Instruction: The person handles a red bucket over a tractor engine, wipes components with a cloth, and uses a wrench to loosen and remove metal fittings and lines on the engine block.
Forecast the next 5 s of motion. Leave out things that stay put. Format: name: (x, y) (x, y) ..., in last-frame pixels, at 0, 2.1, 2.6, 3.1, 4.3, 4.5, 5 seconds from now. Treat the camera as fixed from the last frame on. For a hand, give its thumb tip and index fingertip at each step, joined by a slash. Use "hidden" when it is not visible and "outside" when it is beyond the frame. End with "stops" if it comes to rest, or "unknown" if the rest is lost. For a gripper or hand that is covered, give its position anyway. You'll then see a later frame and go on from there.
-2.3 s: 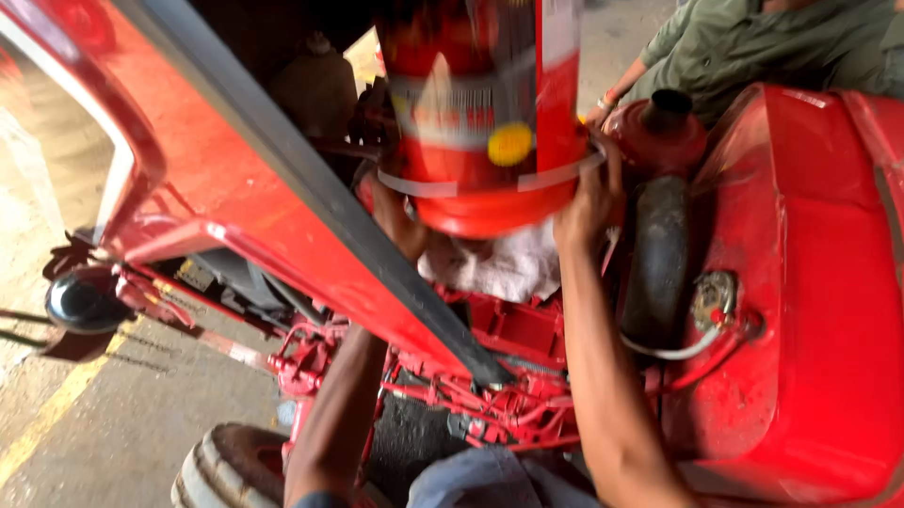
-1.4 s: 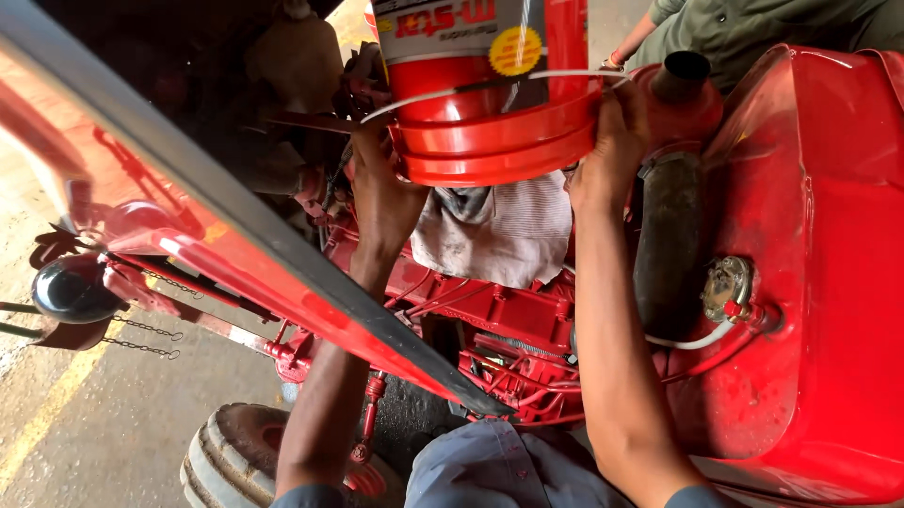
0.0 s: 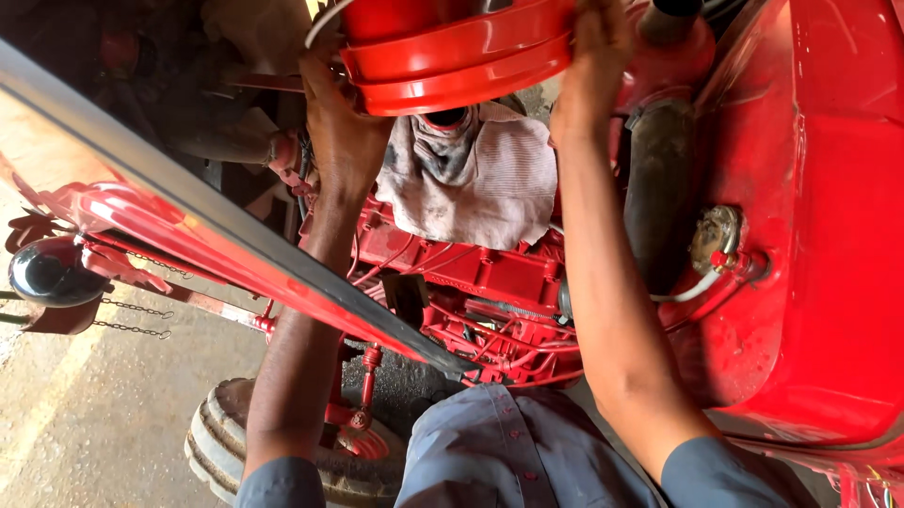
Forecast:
red oil bucket: (455, 42) outside outside outside outside outside hidden
left hand: (405, 81)/(336, 41) (581, 200)/(524, 127) outside outside outside outside (389, 485)/(358, 465)

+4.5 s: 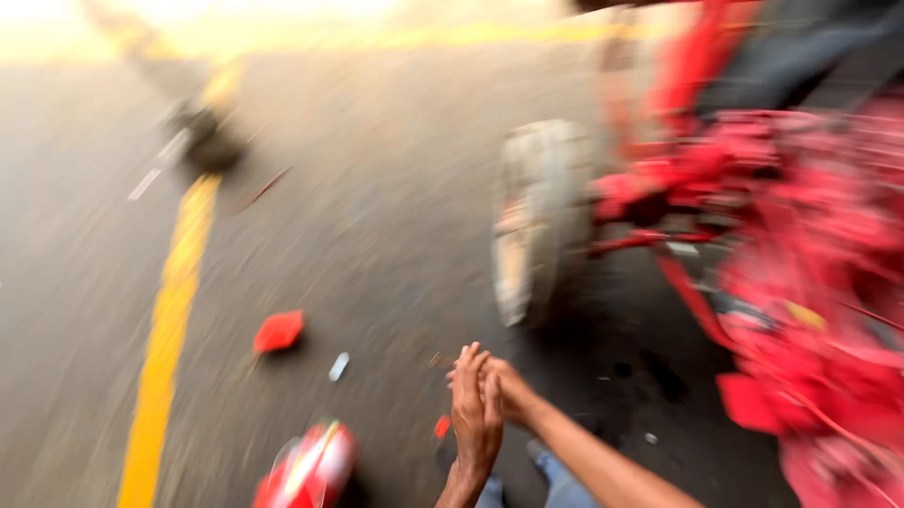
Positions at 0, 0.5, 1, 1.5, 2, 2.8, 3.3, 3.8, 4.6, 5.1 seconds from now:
left hand: (490, 376)/(482, 355) (804, 245)/(809, 212) outside outside outside outside outside outside outside outside
right hand: (476, 362)/(460, 363) outside outside outside outside outside outside outside outside outside

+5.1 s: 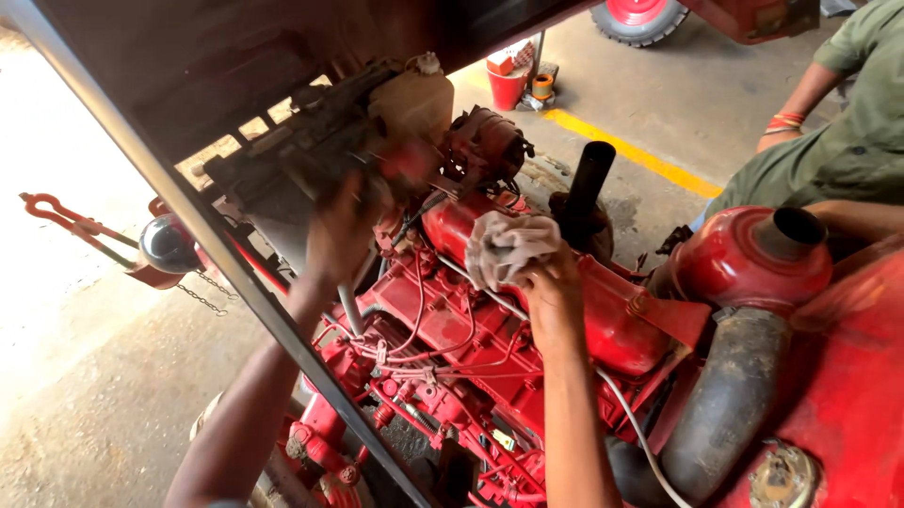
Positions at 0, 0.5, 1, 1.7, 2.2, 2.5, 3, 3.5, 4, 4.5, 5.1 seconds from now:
pale striped cloth: (508, 247) (523, 275) (549, 290) (522, 373) (499, 441) (480, 480) outside outside outside outside outside
red and black breather cap: (410, 162) (495, 270) (507, 310) (501, 380) (496, 437) (474, 485) (552, 493) outside outside outside outside
grey rubber breather hose: (345, 289) (359, 326) (440, 314) (347, 346) (342, 402) (342, 408) (289, 424) (324, 453) outside outside outside
left hand: (380, 200)/(367, 180) (459, 305)/(457, 274) (455, 315)/(459, 282) (453, 371)/(466, 363) (452, 402)/(462, 390) (440, 419)/(439, 414) (409, 395)/(428, 370) (433, 453)/(454, 410) (513, 491)/(535, 448) outside outside
right hand: (521, 264)/(531, 230) (546, 267)/(506, 263) (572, 282)/(553, 269) (512, 397)/(526, 365) (495, 443)/(495, 414) outside/(481, 461) (576, 496)/(555, 477) outside outside outside outside

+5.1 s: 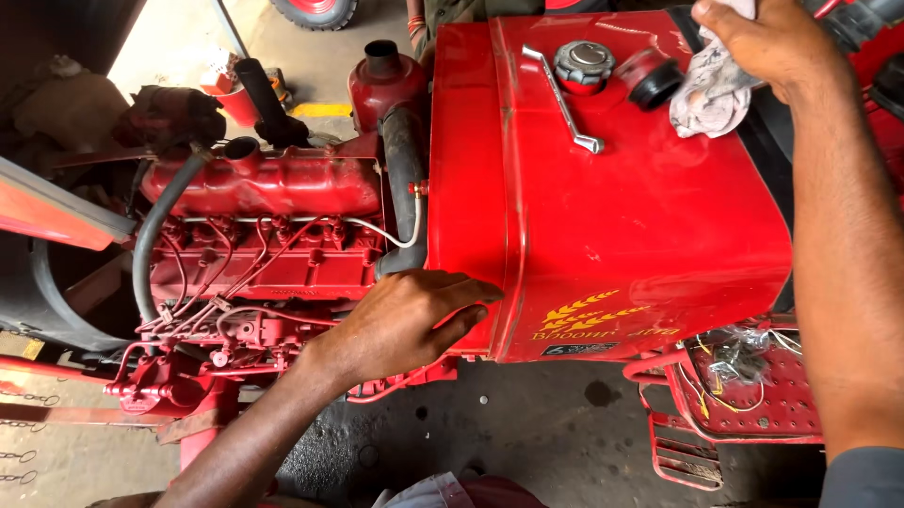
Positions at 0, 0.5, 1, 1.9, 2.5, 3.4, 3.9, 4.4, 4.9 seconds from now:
pale striped cloth: (713, 85) (682, 70) (614, 212) outside outside outside outside outside outside
red and black breather cap: (647, 76) (629, 95) (600, 99) hidden hidden hidden hidden hidden hidden
left hand: (467, 319)/(492, 298) (518, 294)/(536, 279) (468, 313)/(480, 273) outside outside outside outside outside outside
right hand: (706, 7)/(708, 2) (662, 74)/(698, 36) (695, 177)/(663, 138) outside outside outside outside outside outside

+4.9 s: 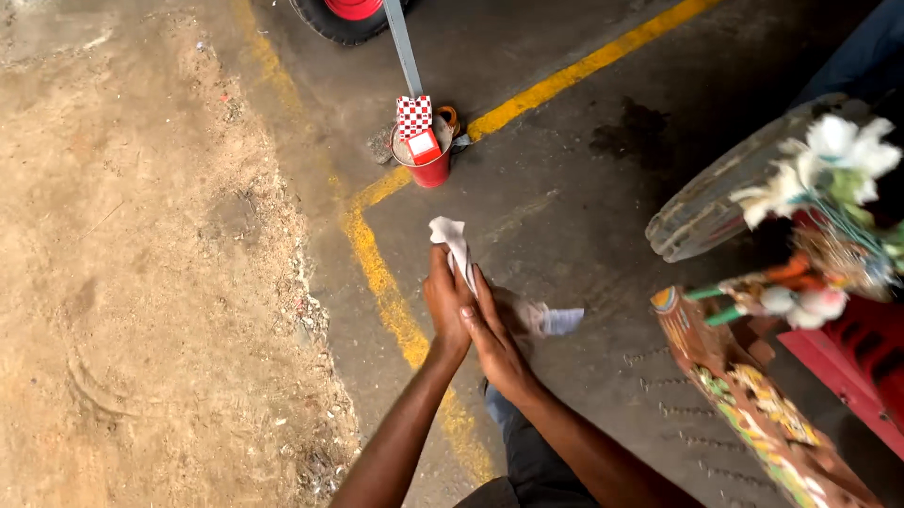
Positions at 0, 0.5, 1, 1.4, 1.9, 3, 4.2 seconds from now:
pale striped cloth: (455, 254) (500, 57) outside outside outside outside outside
left hand: (463, 267)/(457, 260) (496, 58)/(490, 48) outside outside outside outside outside
right hand: (470, 305)/(478, 267) (524, 42)/(507, 48) outside outside outside outside outside

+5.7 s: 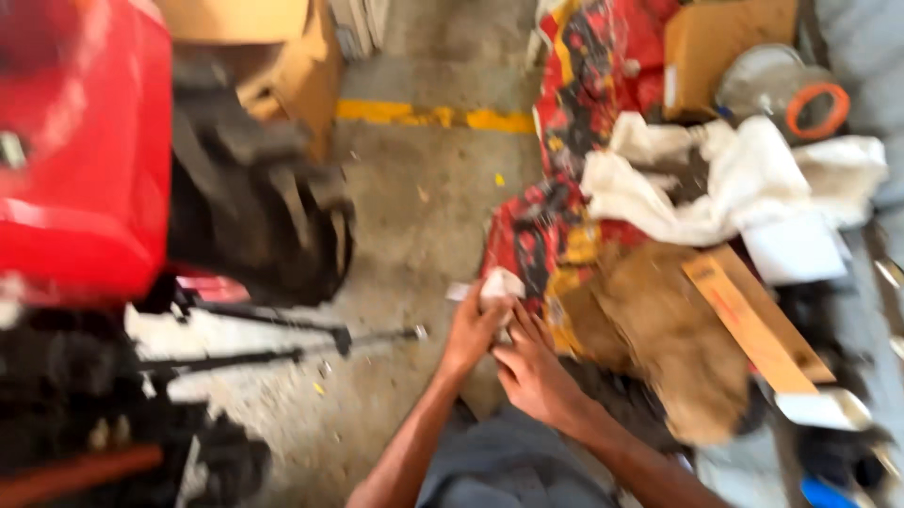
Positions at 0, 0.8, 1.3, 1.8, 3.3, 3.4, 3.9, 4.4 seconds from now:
pale striped cloth: (499, 291) outside outside outside outside outside outside outside
left hand: (506, 304)/(499, 289) outside outside outside outside outside outside outside
right hand: (500, 365)/(490, 346) outside outside outside outside outside outside outside

